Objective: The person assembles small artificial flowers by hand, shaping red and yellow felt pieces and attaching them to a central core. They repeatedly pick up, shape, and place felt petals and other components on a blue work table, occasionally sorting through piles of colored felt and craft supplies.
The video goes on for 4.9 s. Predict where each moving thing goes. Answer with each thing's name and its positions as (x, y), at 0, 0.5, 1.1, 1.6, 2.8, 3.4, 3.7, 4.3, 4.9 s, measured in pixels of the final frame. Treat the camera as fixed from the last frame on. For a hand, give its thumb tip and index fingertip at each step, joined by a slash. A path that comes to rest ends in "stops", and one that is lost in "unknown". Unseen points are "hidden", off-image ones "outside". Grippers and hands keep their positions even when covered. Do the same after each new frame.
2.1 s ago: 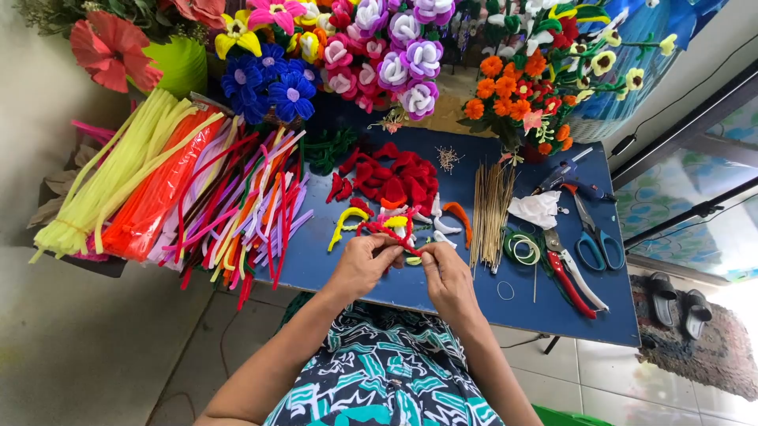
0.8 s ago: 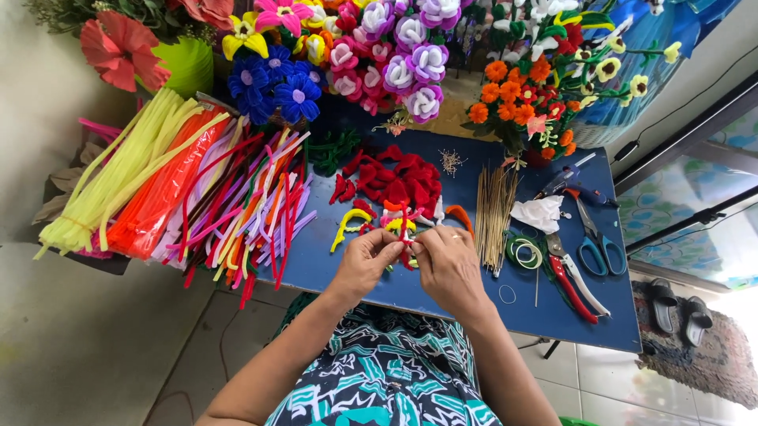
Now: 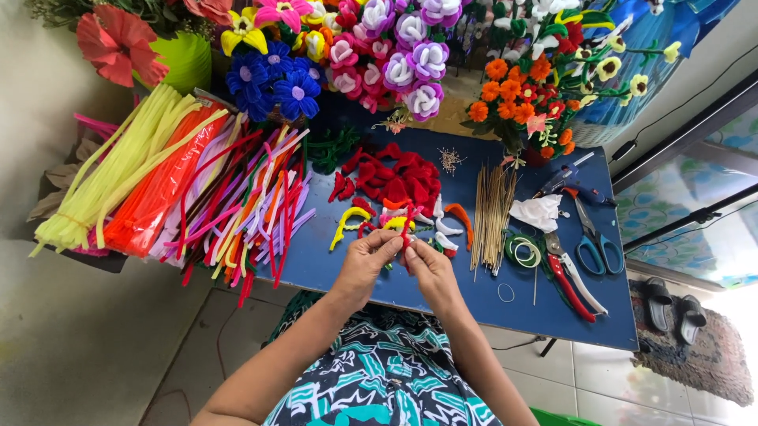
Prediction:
red pipe-cleaner petal: (405, 238) (401, 248) (402, 251) (408, 247) (418, 248) (424, 246) (421, 244) (422, 241) (410, 254)
left hand: (405, 239)/(409, 240) (402, 252)/(407, 247) (404, 245)/(404, 247) (409, 246)/(408, 237) (412, 243)/(415, 243) (426, 241)/(431, 236) (427, 244)/(430, 241) (425, 248)/(431, 240) (417, 260)/(420, 264)
right hand: (409, 248)/(403, 264) (409, 256)/(401, 271) (409, 252)/(401, 272) (404, 259)/(399, 280) (419, 254)/(418, 266) (420, 252)/(411, 271) (418, 251)/(413, 256) (419, 254)/(406, 269) (446, 259)/(437, 246)

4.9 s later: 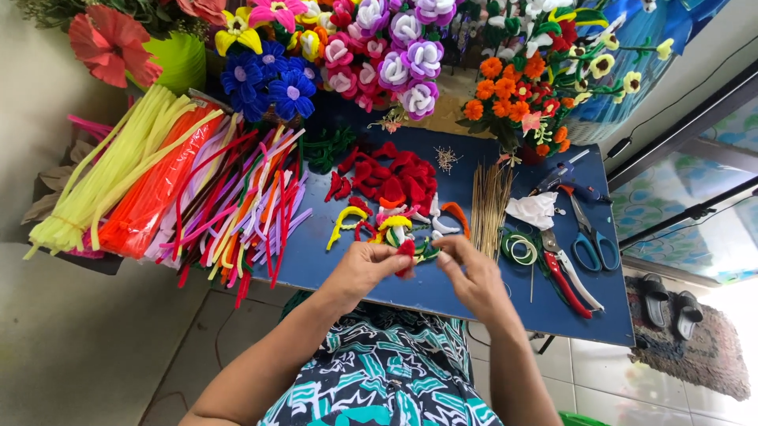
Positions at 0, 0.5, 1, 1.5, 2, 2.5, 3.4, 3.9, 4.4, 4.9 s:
red pipe-cleaner petal: (406, 252) (411, 285) (414, 264) (405, 259) (405, 248) (406, 259) (415, 267) (416, 274) (413, 258) (412, 255)
left hand: (413, 258)/(416, 262) (416, 295)/(408, 303) (404, 276)/(412, 267) (403, 270)/(409, 260) (396, 260)/(400, 252) (406, 266)/(406, 269) (418, 278)/(411, 286) (417, 290)/(408, 297) (413, 273)/(410, 277) (407, 269)/(408, 270)
right hand: (443, 257)/(433, 244) (417, 290)/(412, 283) (439, 253)/(437, 249) (416, 256)/(421, 263) (460, 247)/(458, 246) (416, 255)/(403, 232) (421, 265)/(415, 264) (420, 265)/(413, 273) (424, 259)/(422, 255) (427, 259)/(428, 260)

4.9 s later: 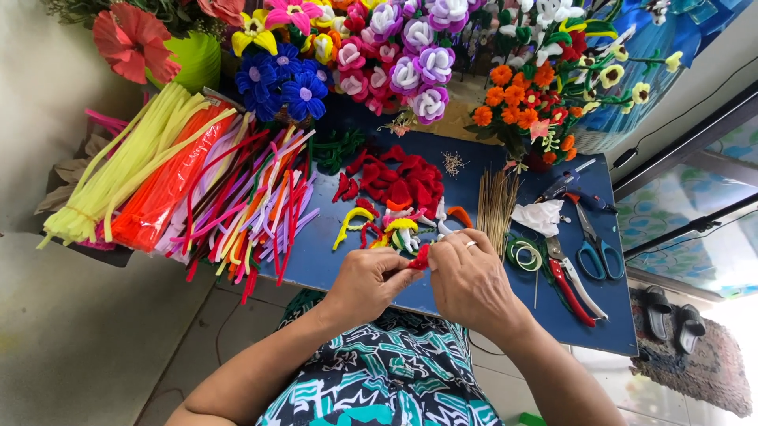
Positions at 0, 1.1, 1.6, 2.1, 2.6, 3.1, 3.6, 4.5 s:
red pipe-cleaner petal: (420, 258) (409, 242) (410, 245) (413, 255) (407, 257) (390, 242) (399, 248) (397, 245)
left hand: (415, 271)/(417, 273) (417, 257)/(423, 255) (422, 255)/(427, 256) (423, 269)/(425, 261) (426, 270)/(419, 269) (400, 251)/(403, 244) (407, 255)/(412, 246) (405, 251)/(411, 246)
right hand: (435, 262)/(437, 263) (423, 263)/(406, 252) (418, 263)/(407, 264) (427, 272)/(424, 277) (426, 273)/(421, 278) (455, 282)/(447, 298) (432, 284)/(427, 260) (414, 293)/(414, 263)

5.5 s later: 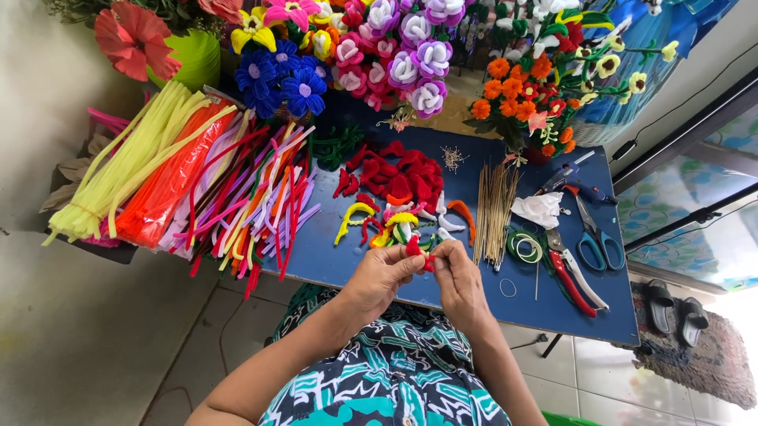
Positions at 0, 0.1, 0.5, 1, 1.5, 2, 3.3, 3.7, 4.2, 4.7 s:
red pipe-cleaner petal: (416, 251) (414, 250) (402, 237) (392, 234) (392, 231) (394, 234) (403, 239) (405, 245) (405, 242) (411, 238)
left hand: (428, 255)/(427, 259) (427, 255)/(424, 260) (419, 241)/(416, 247) (408, 236)/(403, 244) (407, 234)/(403, 238) (411, 235)/(408, 244) (414, 240)/(415, 248) (411, 243)/(415, 249) (420, 250)/(415, 263) (423, 238)/(421, 259)
right hand: (438, 256)/(432, 261) (438, 254)/(431, 259) (419, 250)/(417, 249) (413, 257)/(403, 247) (425, 239)/(408, 250) (410, 249)/(411, 250) (418, 254)/(414, 256) (414, 255)/(410, 256) (421, 256)/(403, 264) (425, 252)/(412, 262)

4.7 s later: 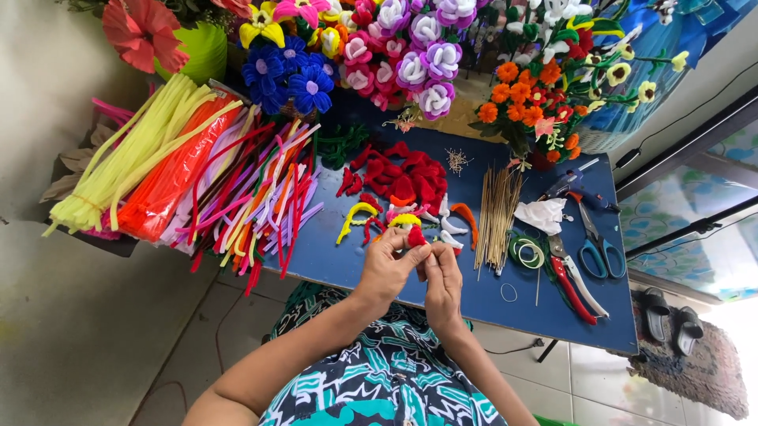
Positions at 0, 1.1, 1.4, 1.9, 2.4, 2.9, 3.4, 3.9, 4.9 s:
red pipe-cleaner petal: (416, 238) (429, 271) (434, 269) (432, 265) (426, 266) (399, 239) (341, 194) (355, 179) (355, 179)
red pipe-cleaner petal: hidden hidden hidden hidden hidden hidden hidden (406, 195) (423, 211)
yellow pipe-cleaner piece with twisted end: (354, 212) (354, 212) (354, 212) (354, 212) (354, 212) (354, 212) (354, 212) (378, 218) (379, 204)
left hand: (429, 239)/(426, 260) (432, 275)/(430, 280) (436, 276)/(430, 282) (425, 277)/(426, 281) (421, 277)/(422, 284) (397, 253)/(395, 263) (342, 208)/(338, 206) (366, 210)/(368, 206) (416, 222)/(417, 229)
right hand: (429, 253)/(416, 262) (441, 264)/(421, 255) (444, 263)/(423, 253) (436, 258)/(433, 255) (430, 261)/(433, 268) (405, 238)/(407, 240) (374, 205)/(369, 195) (409, 196)/(408, 188) (434, 216)/(427, 188)

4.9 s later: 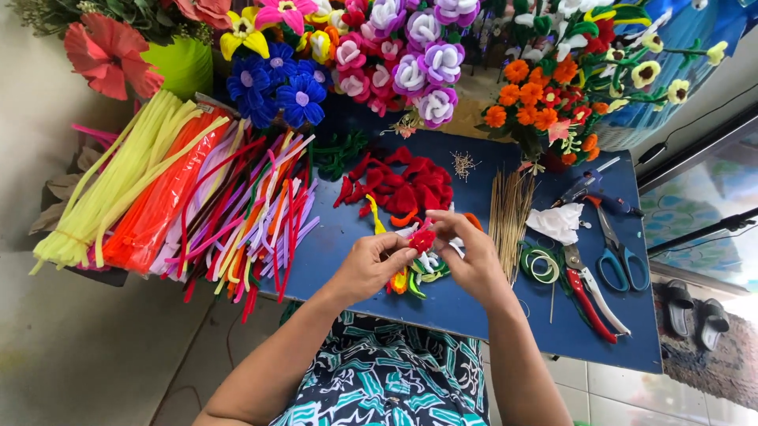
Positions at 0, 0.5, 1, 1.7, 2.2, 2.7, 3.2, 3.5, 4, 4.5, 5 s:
red pipe-cleaner petal: (422, 240) (438, 266) (443, 277) (425, 281) (408, 259) (341, 182) (340, 193) stops
red pipe-cleaner piece: (365, 209) (365, 209) (365, 209) (365, 209) (365, 209) (365, 209) (365, 209) (365, 209) (374, 206) (388, 236) (398, 237)
yellow pipe-cleaner piece with twisted end: (377, 220) (377, 220) (377, 220) (377, 220) (377, 220) (373, 203) (414, 217) (436, 218) (431, 221) (429, 238) (429, 238)
left hand: (414, 252)/(416, 259) (433, 277)/(428, 286) (437, 285)/(427, 293) (429, 290)/(419, 303) (411, 277)/(406, 285) (345, 196)/(339, 195) (349, 209)/(341, 200) (375, 211)/(361, 202) (375, 216)/(365, 215) (393, 239)/(395, 244) (399, 245)/(399, 240)
right hand: (435, 244)/(426, 215) (448, 258)/(428, 244) (446, 262)/(430, 250) (434, 279)/(417, 260) (418, 266)/(394, 253) (370, 232)/(369, 222) (415, 219)/(403, 208) (441, 220)/(429, 208) (426, 229)/(416, 228) (404, 226)/(390, 222) (407, 238)/(408, 245)

